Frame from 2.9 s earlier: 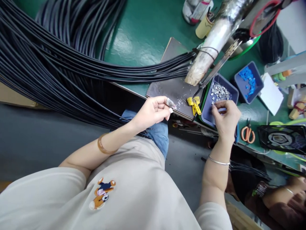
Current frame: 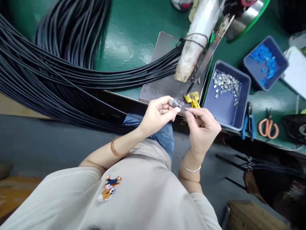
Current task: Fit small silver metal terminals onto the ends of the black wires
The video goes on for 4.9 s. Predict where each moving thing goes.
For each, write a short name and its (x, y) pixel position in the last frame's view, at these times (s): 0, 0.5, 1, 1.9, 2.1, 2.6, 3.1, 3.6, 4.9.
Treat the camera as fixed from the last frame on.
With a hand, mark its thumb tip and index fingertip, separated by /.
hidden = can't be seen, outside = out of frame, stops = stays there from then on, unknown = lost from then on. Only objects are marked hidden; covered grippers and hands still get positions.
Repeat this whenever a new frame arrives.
black cable with stripped end: (175, 107) (178, 110) (179, 109) (178, 115) (178, 117) (177, 113) (177, 114) (176, 114) (178, 104)
thin silver solder wire: hidden (195, 94) hidden hidden hidden hidden hidden (209, 107) (195, 95)
left hand: (184, 110)/(177, 111) (182, 114)/(178, 116) (183, 112)/(180, 113) (182, 117)/(177, 120) (183, 121)/(178, 125) (181, 115)/(179, 119) (179, 114)/(182, 116) (180, 122)/(174, 123) (185, 107)/(181, 108)
right hand: (187, 111)/(185, 111) (187, 109)/(186, 114) (194, 107)/(188, 109) (192, 111)/(187, 109) (190, 112)/(185, 112) (190, 114)/(189, 114) (186, 116)/(187, 118) (226, 124)/(216, 120) (201, 109)/(204, 109)

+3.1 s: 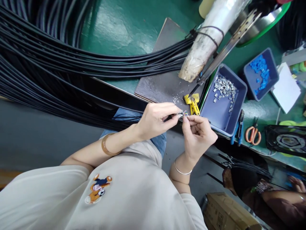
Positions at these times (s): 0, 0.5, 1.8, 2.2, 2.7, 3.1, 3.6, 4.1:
black cable with stripped end: (176, 115) (176, 116) (179, 105) stops
small silver metal terminal: hidden hidden (202, 109) (187, 108) (185, 108) (195, 105) (203, 107) (189, 110)
thin silver solder wire: hidden (213, 113) (199, 98) (199, 97) (199, 96) (198, 95) (196, 102) hidden
left hand: (179, 115)/(181, 118) (180, 126)/(173, 125) (187, 109)/(181, 110) (185, 113)/(177, 112) (183, 111)/(175, 114) (182, 114)/(181, 112) (185, 112)/(181, 112) (185, 111)/(181, 112)
right hand: (185, 118)/(185, 120) (229, 134)/(217, 127) (203, 114)/(206, 114) (184, 117)/(187, 115) (183, 114)/(185, 113) (190, 114)/(192, 112) (198, 115)/(201, 114) (195, 115)/(198, 115)

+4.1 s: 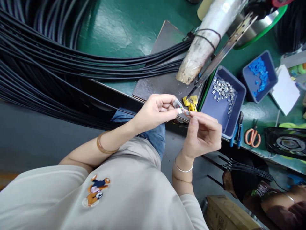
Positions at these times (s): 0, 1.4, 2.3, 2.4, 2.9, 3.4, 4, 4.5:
black cable with stripped end: (176, 109) (177, 103) (175, 105) (175, 105) (178, 103) (177, 103) (178, 101) (179, 99)
small silver metal terminal: (187, 112) (189, 103) (191, 109) (190, 108) (187, 104) (189, 104) (186, 102) (187, 100)
left hand: (182, 113)/(178, 114) (181, 106)/(178, 110) (179, 109)/(176, 112) (178, 110)/(176, 112) (181, 107)/(176, 110) (180, 108)/(176, 109) (181, 105)/(176, 109) (182, 102)/(177, 107)
right hand: (192, 118)/(195, 118) (188, 111)/(189, 113) (190, 117)/(194, 117) (190, 116)/(194, 116) (187, 112)/(188, 112) (187, 112)/(189, 113) (184, 111)/(185, 112) (185, 109)/(187, 109)

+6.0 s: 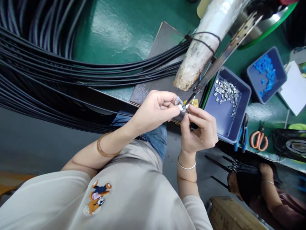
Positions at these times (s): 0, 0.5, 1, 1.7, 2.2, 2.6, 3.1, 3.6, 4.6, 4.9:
black cable with stripped end: (178, 105) (178, 106) (178, 106) (177, 108) (176, 108) (176, 108) (177, 107) (177, 108) (176, 109) (175, 118)
small silver metal terminal: (187, 107) (187, 107) (187, 107) (186, 109) (185, 108) (185, 108) (185, 108) (185, 108) (185, 109) (187, 116)
thin silver solder wire: (194, 99) (193, 100) (195, 99) (196, 100) (193, 101) (194, 100) (195, 100) (193, 101) (196, 100) (191, 106)
left hand: (180, 110)/(178, 115) (181, 109)/(176, 113) (180, 109)/(172, 113) (179, 113)/(177, 117) (179, 113)/(178, 118) (179, 112)/(180, 117) (178, 110)/(181, 115) (179, 112)/(183, 116) (180, 113)/(182, 117) (180, 122)/(180, 122)

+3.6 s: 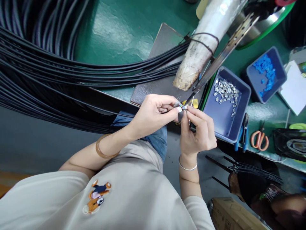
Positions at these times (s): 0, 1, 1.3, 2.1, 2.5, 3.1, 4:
black cable with stripped end: (176, 107) (176, 108) (174, 118) (172, 123) (172, 122) (172, 115) (177, 108)
small silver metal terminal: (185, 108) (185, 108) (186, 115) (182, 123) (182, 123) (180, 116) (186, 110)
left hand: (179, 112)/(182, 115) (180, 113)/(181, 116) (180, 121)/(180, 122) (175, 126)/(172, 130) (176, 126)/(171, 129) (175, 120)/(171, 122) (179, 111)/(175, 115)
right hand: (183, 114)/(184, 112) (185, 116)/(187, 117) (187, 117)/(190, 119) (185, 126)/(184, 121) (184, 125)/(183, 118) (182, 124)/(178, 117) (184, 116)/(185, 117)

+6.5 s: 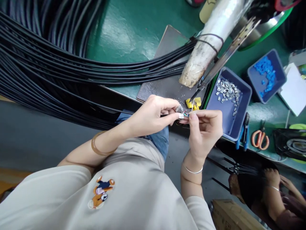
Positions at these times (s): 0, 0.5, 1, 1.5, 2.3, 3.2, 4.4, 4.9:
black cable with stripped end: (177, 114) (174, 113) (175, 114) (175, 112) (175, 115) (178, 114) (183, 102) (183, 101)
small silver metal terminal: (187, 115) (184, 113) (185, 112) (187, 112) (189, 117) (187, 115) (191, 104) (193, 102)
thin silver solder wire: (193, 105) hidden hidden hidden hidden hidden (201, 109) (192, 108)
left hand: (180, 116)/(176, 122) (179, 116)/(175, 120) (178, 115)/(175, 120) (178, 113)/(178, 118) (180, 119)/(179, 121) (186, 118)/(177, 119) (191, 105)/(183, 107) (190, 105)/(182, 105)
right hand: (190, 114)/(194, 116) (186, 121)/(186, 111) (187, 119)/(187, 110) (189, 118)/(195, 108) (195, 116)/(195, 116) (188, 116)/(186, 117) (194, 113)/(197, 115) (194, 113)/(197, 114)

